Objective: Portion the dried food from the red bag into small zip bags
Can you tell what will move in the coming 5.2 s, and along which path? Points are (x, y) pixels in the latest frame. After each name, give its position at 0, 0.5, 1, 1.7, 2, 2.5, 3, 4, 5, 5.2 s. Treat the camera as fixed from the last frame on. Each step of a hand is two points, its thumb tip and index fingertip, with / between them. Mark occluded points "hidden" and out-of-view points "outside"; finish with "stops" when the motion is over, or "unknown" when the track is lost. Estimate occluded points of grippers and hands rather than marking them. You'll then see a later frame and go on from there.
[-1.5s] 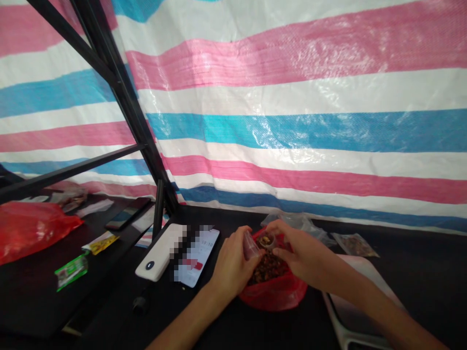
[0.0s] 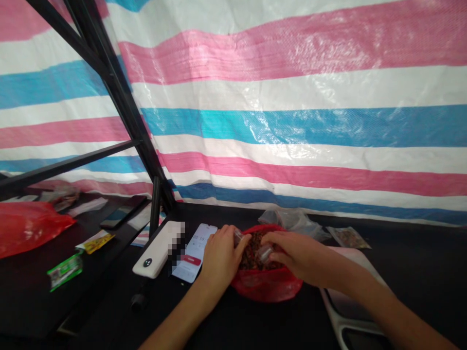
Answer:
small clear zip bag: (237, 237) (236, 239) (227, 229) (249, 247) (246, 237) (253, 248) (252, 248) (237, 242) (237, 237) (237, 236)
small clear plastic scoop cup: (266, 247) (272, 257) (291, 267) (270, 259) (262, 257) (264, 244) (260, 245) (277, 254) (264, 252) (260, 251)
red plastic bag of dried food: (266, 266) (268, 272) (275, 270) (276, 274) (275, 266) stops
left hand: (247, 235)/(241, 240) (249, 236)/(241, 246) (244, 220)/(236, 226) (264, 246)/(256, 250) (257, 237)/(250, 233) (267, 253)/(260, 237) (268, 254)/(261, 239) (248, 245)/(240, 243) (247, 239)/(245, 231) (242, 236)/(240, 223)

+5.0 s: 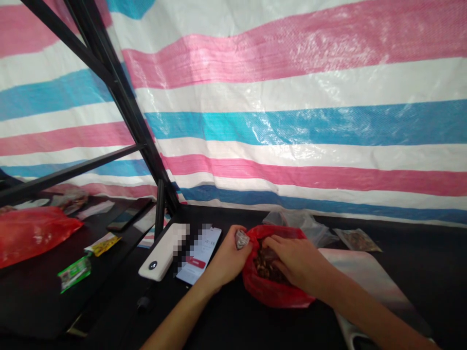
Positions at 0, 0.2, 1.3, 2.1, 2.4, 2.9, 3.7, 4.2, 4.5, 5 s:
small clear zip bag: (242, 239) (241, 239) (254, 245) (239, 235) (239, 232) (252, 242) (262, 245) (341, 253) (375, 290) (369, 288)
small clear plastic scoop cup: (269, 255) (265, 254) (264, 240) (270, 247) (269, 241) (270, 227) (280, 251) stops
left hand: (251, 241)/(249, 233) (246, 238)/(243, 225) (267, 250)/(261, 237) (250, 229)/(246, 229) (249, 230)/(244, 225) (266, 244)/(257, 230) (280, 258)/(272, 239) (271, 257)/(269, 242) (226, 227)/(235, 227) (230, 248)/(241, 235)
right hand: (278, 259)/(265, 252) (276, 260)/(260, 251) (275, 242)/(260, 234) (275, 257)/(265, 251) (277, 246)/(266, 237) (277, 231)/(262, 220) (286, 231)/(275, 241) (347, 232)/(348, 246) (362, 251)/(357, 262) (347, 237)/(343, 243)

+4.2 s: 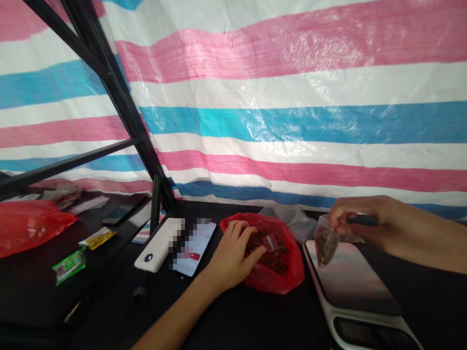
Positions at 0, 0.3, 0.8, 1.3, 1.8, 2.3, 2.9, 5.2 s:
small clear zip bag: (325, 242) (355, 276) (351, 275) (351, 275) (348, 273) (252, 234) (247, 239) (353, 279)
left hand: (263, 248)/(262, 235) (221, 221)/(229, 221) (225, 241)/(236, 229) (255, 241)/(266, 231) (255, 243)/(262, 235) (261, 241)/(259, 226) (250, 245)/(256, 235) (264, 251)/(273, 252)
right hand: (332, 223)/(332, 236) (346, 242)/(341, 252) (333, 229)/(330, 235) (346, 238)/(336, 238) (346, 250)/(342, 253) (271, 229)/(269, 232) (284, 238)/(282, 243) (366, 230)/(365, 230)

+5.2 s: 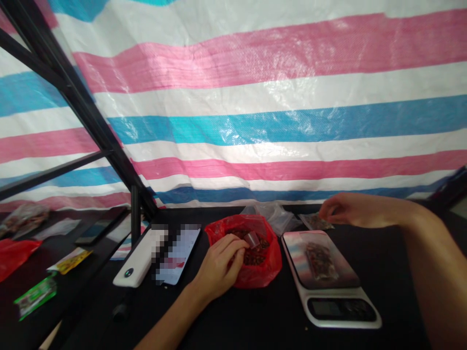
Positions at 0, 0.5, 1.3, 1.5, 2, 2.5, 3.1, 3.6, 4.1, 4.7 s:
small clear zip bag: (320, 262) (320, 262) (307, 249) (268, 252) (239, 258) (240, 250) (239, 255) (321, 200) (332, 216) (332, 220)
left hand: (242, 249)/(251, 248) (241, 250)/(250, 251) (244, 254)/(251, 253) (261, 274)/(255, 245) (235, 234)/(233, 240) (239, 234)/(240, 235) (242, 246)/(240, 253) (223, 235)/(237, 234) (223, 233)/(236, 238) (225, 235)/(237, 244)
right hand: (329, 217)/(328, 217) (326, 229)/(321, 230) (304, 232)/(308, 239) (267, 244)/(266, 252) (241, 238)/(238, 233) (242, 230)/(239, 222) (246, 248)/(244, 249) (330, 193)/(340, 191) (315, 216)/(312, 217) (283, 229)/(277, 223)

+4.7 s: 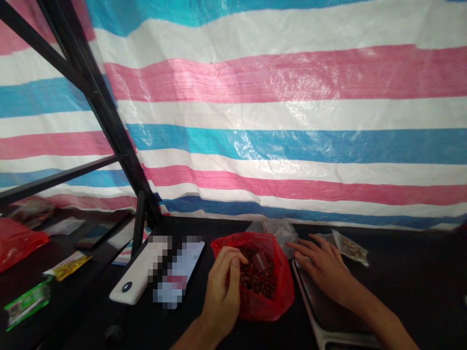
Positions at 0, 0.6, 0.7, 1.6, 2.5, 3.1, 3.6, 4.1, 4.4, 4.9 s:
small clear plastic scoop cup: (260, 262) (260, 262) (260, 262) (260, 262) (259, 262) (258, 263) (262, 261) (265, 275) (263, 270) (259, 260)
small clear zip bag: hidden hidden hidden hidden (243, 255) (234, 249) (234, 255) (226, 252) (225, 252) (235, 259)
left hand: (235, 256)/(247, 266) (238, 258)/(251, 268) (239, 258)/(250, 270) (237, 259)/(249, 269) (239, 259)/(237, 234) (235, 253)/(235, 236) (230, 267)/(230, 260) (229, 258)/(228, 256) (237, 252)/(237, 251) (231, 264)/(236, 247)
right hand: (295, 252)/(287, 244) (286, 260)/(280, 264) (286, 261)/(278, 261) (279, 269)/(271, 267) (261, 288)/(250, 255) (261, 273)/(252, 251) (267, 264)/(259, 250) (275, 274)/(257, 265) (266, 278)/(252, 267) (266, 267)/(259, 251)

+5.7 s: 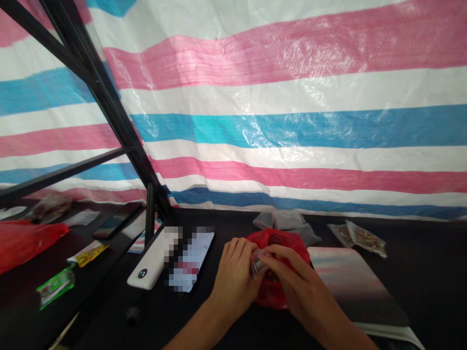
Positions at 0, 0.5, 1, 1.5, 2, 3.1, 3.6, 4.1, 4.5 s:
small clear plastic scoop cup: (260, 261) (269, 252) (279, 250) (279, 256) (281, 259) (268, 256) (262, 266) (263, 268) (275, 258)
small clear zip bag: (255, 265) (250, 257) (235, 245) (240, 248) (243, 251) (253, 262) (253, 268) (252, 270) (252, 264)
left hand: (259, 261)/(261, 255) (249, 257)/(250, 251) (248, 246)/(244, 247) (251, 251)/(249, 252) (258, 256)/(250, 255) (253, 259)/(254, 258) (256, 272)/(259, 261) (256, 272)/(257, 265) (260, 257)/(259, 264)
right hand: (281, 270)/(256, 257) (278, 260)/(266, 245) (286, 253)/(273, 245) (284, 260)/(271, 249) (287, 267)/(272, 255) (275, 264)/(264, 246) (272, 270)/(257, 253) (271, 273)/(258, 259) (285, 264)/(276, 252)

